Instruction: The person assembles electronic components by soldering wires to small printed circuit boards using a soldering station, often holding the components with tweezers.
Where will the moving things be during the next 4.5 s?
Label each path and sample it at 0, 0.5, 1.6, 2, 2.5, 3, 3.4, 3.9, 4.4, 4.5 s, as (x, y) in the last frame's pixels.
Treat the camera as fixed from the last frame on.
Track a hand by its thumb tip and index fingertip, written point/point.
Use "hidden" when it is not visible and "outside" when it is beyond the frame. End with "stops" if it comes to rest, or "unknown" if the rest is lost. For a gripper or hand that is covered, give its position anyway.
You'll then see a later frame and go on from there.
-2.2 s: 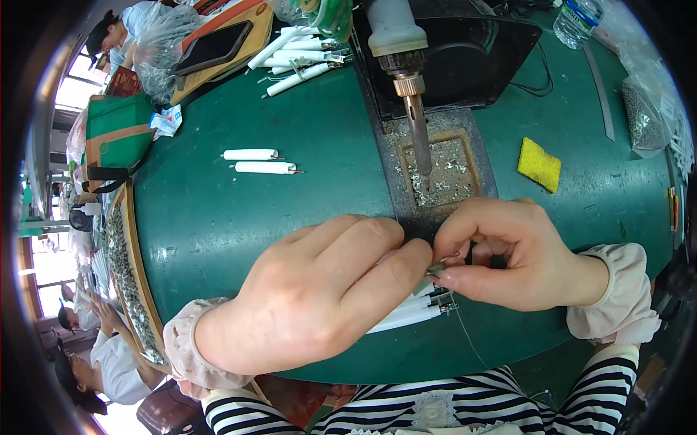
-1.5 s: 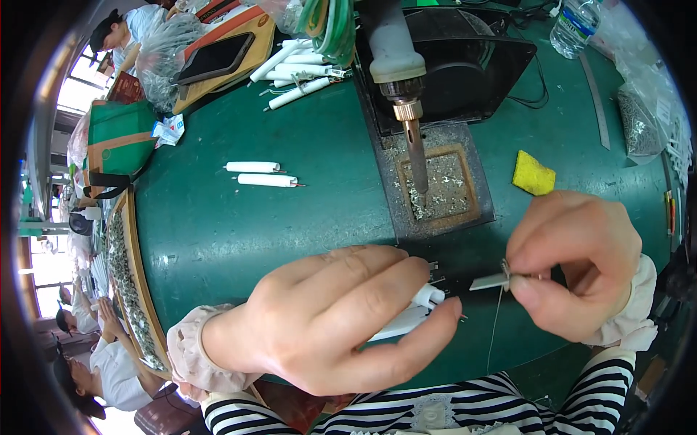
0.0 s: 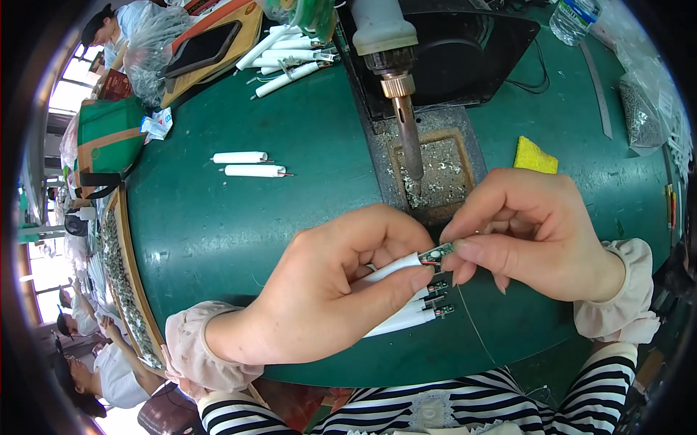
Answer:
thin solder wire: (468, 313) (461, 312) (455, 301) (452, 304) (452, 302) (454, 273) (453, 272) (465, 271) (466, 296) (467, 297)
white cylindrical component with wires: (390, 270) (394, 270) (406, 251) (404, 253) (400, 246) (404, 202) (401, 196) (401, 205) hidden hidden
small green circuit board with metal strip: (438, 254) (433, 254) (430, 242) (429, 243) (427, 233) (418, 190) (417, 186) (425, 195) (438, 227) (439, 229)
left hand: (414, 285)/(414, 255) (418, 282)/(415, 256) (417, 256)/(411, 237) (417, 256)/(407, 236) (417, 247)/(407, 231) (406, 203)/(397, 194) (406, 197)/(397, 185) (406, 205)/(398, 189) (413, 247)/(414, 226) (413, 251)/(416, 229)
right hand: (468, 252)/(459, 234) (460, 251)/(451, 237) (454, 250)/(446, 229) (453, 249)/(441, 228) (450, 240)/(439, 215) (454, 207)/(461, 196) (455, 203)/(461, 188) (463, 199)/(469, 184) (460, 242)/(455, 242) (463, 246)/(455, 243)

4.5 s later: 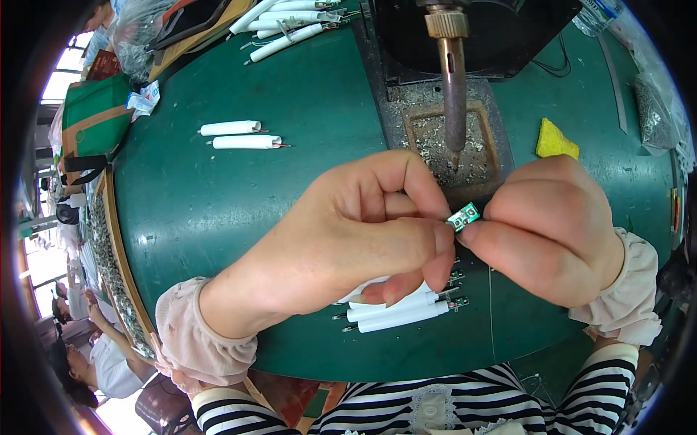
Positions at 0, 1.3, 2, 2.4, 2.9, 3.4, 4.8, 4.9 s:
thin solder wire: (491, 296) (494, 268) (496, 276) (493, 277) (497, 308) (499, 309) (486, 332) (489, 328)
small green circuit board with metal strip: (464, 216) (455, 175) (465, 198) (454, 207) hidden hidden hidden hidden
white cylindrical component with wires: (247, 141) (247, 141) (247, 141) (247, 141) (247, 141) (247, 141) (298, 170) (334, 187)
left hand: (433, 241)/(438, 214) (432, 183)/(422, 182) (444, 214)/(428, 205) (418, 223)/(423, 195) (269, 55)/(272, 33) (264, 42)/(272, 32) (278, 183)/(290, 156) (300, 197)/(317, 164)
right hand: (486, 236)/(485, 234) (480, 198)/(494, 181) (496, 193)/(499, 175) (480, 213)/(480, 193) (461, 251)/(467, 230) (462, 249)/(467, 228) (486, 274)/(487, 272) (497, 266)/(496, 262)

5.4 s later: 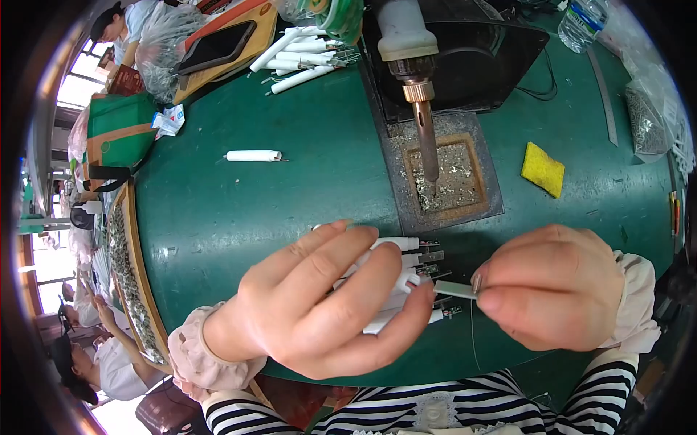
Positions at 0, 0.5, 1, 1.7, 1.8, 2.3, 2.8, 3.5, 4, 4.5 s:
thin solder wire: (473, 332) (470, 346) (471, 339) (478, 307) (477, 308) (471, 307) (470, 305) (466, 302) (463, 298) (508, 289)
white cylindrical component with wires: (401, 283) (415, 289) (388, 266) (400, 257) (399, 257) (404, 251) (380, 254) (382, 252) (402, 244) (392, 226)
small green circuit board with metal strip: (456, 289) (446, 302) (440, 288) (447, 247) (443, 247) (444, 244) (449, 245) (447, 243) (445, 240) (435, 208)
left hand: (375, 278)/(412, 290) (390, 305)/(419, 309) (386, 297)/(417, 297) (417, 271)/(421, 244) (416, 273)/(419, 248) (423, 267)/(424, 247) (427, 258)/(426, 251) (429, 259)/(430, 247) (434, 259)/(431, 241) (423, 230)/(419, 216)
right hand: (489, 290)/(497, 297) (483, 314)/(484, 318) (481, 306)/(480, 290) (474, 253)/(464, 233) (470, 250)/(459, 234) (468, 251)/(455, 231) (463, 269)/(455, 231) (464, 258)/(455, 234) (464, 254)/(453, 227) (472, 206)/(483, 206)

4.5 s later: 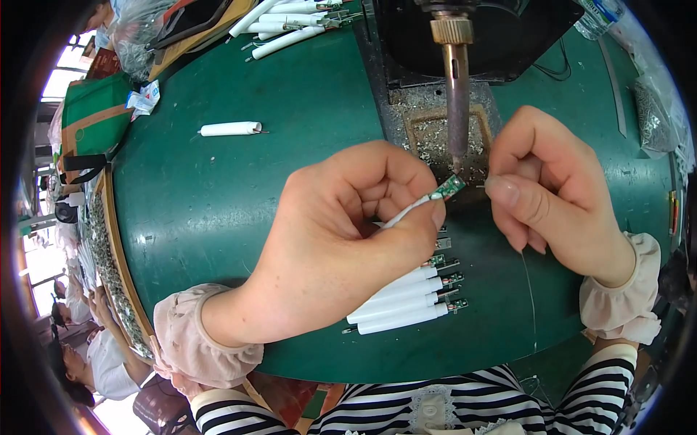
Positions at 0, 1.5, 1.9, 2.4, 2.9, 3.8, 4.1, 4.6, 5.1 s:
thin solder wire: (530, 288) (501, 292) (502, 296) (498, 296) (490, 287) (484, 273) (487, 276) (488, 291) (494, 318)
white cylindrical component with wires: (405, 213) hidden hidden (385, 235) (387, 237) (377, 218) (380, 221) (405, 249) hidden
small green circuit board with metal strip: (449, 188) (456, 184) (467, 207) (464, 214) (460, 215) (464, 175) (465, 186) (461, 228) hidden
left hand: (434, 215)/(428, 197) (435, 199)/(439, 187) (440, 224)/(447, 209) (440, 244)/(441, 217) (426, 241)/(423, 222) (439, 191)/(430, 185) (436, 199)/(431, 193) (430, 245)/(433, 224) (310, 62)/(306, 47)
right hand: (494, 189)/(503, 188) (481, 212)/(492, 189) (479, 225)/(487, 221) (480, 233)/(486, 224) (494, 227)/(496, 196) (491, 196)/(502, 175) (493, 202)/(505, 179) (483, 238)/(485, 219) (472, 273)/(475, 260)

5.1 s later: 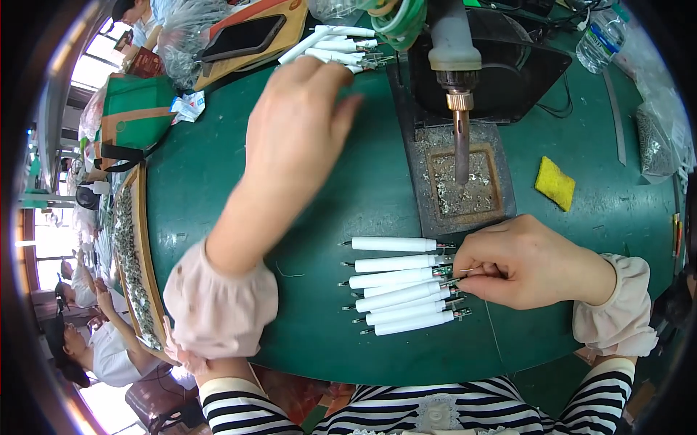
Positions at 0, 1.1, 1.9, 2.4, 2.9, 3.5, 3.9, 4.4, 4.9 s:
thin solder wire: (491, 324) (476, 316) (477, 304) (476, 281) (471, 279) (486, 292) (484, 297) (486, 294) (474, 283)
white cylinder with green circuit board: (401, 296) (421, 278) (441, 250) (452, 209) (451, 200) (410, 248) (414, 251) (447, 237) (446, 228)
left hand: (346, 101)/(344, 88) (418, 295)/(430, 267) (443, 267)/(442, 254) (449, 219)/(444, 216) (443, 206)/(438, 205) (439, 251)/(437, 237) (431, 259)/(436, 242) (448, 253)/(440, 242) (449, 245)/(438, 231)
right hand: (472, 285)/(475, 273) (477, 267)/(474, 246) (480, 261)/(480, 236) (483, 223)/(492, 212) (480, 213)/(490, 201) (479, 238)/(474, 218) (469, 251)/(473, 232) (480, 241)/(484, 222) (483, 235)/(484, 204)

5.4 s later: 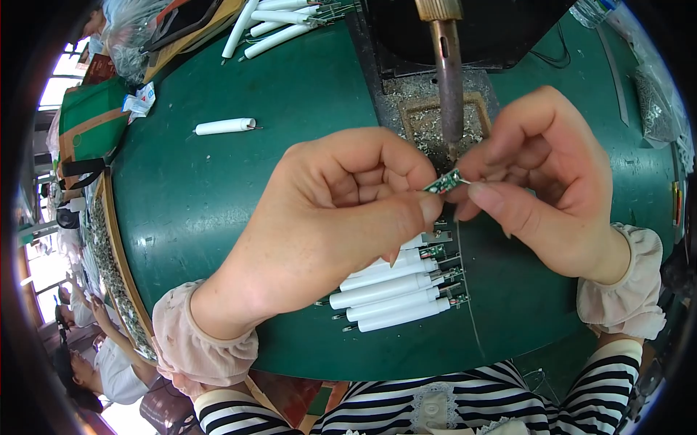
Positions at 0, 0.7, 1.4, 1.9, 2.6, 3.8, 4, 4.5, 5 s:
thin solder wire: (463, 270) (473, 258) (477, 255) (484, 295) (485, 311) (482, 298) (488, 317) (471, 310) (512, 286)
white cylinder with green circuit board: (431, 188) (430, 160) (428, 164) (400, 258) (253, 32) hidden hidden hidden hidden
white cylindrical component with wires: hidden hidden hidden hidden hidden (299, 27) (300, 163) (330, 180) (368, 202)
small green circuit board with metal strip: hidden hidden hidden hidden hidden hidden hidden (444, 241) (489, 214)
left hand: (432, 207)/(430, 190) (423, 174)/(429, 163) (416, 179)/(426, 169) (421, 261)/(427, 218) (264, 53)/(259, 39) (303, 41)/(290, 35) (321, 175)/(321, 155) (333, 210)/(337, 175) (352, 224)/(390, 199)
right hand: (485, 193)/(488, 148) (487, 174)/(493, 149) (502, 164)/(504, 145) (480, 246)/(483, 222) (458, 252)/(460, 231) (464, 233)/(467, 219) (463, 252)/(464, 227) (461, 251)/(467, 238) (533, 226)/(541, 204)

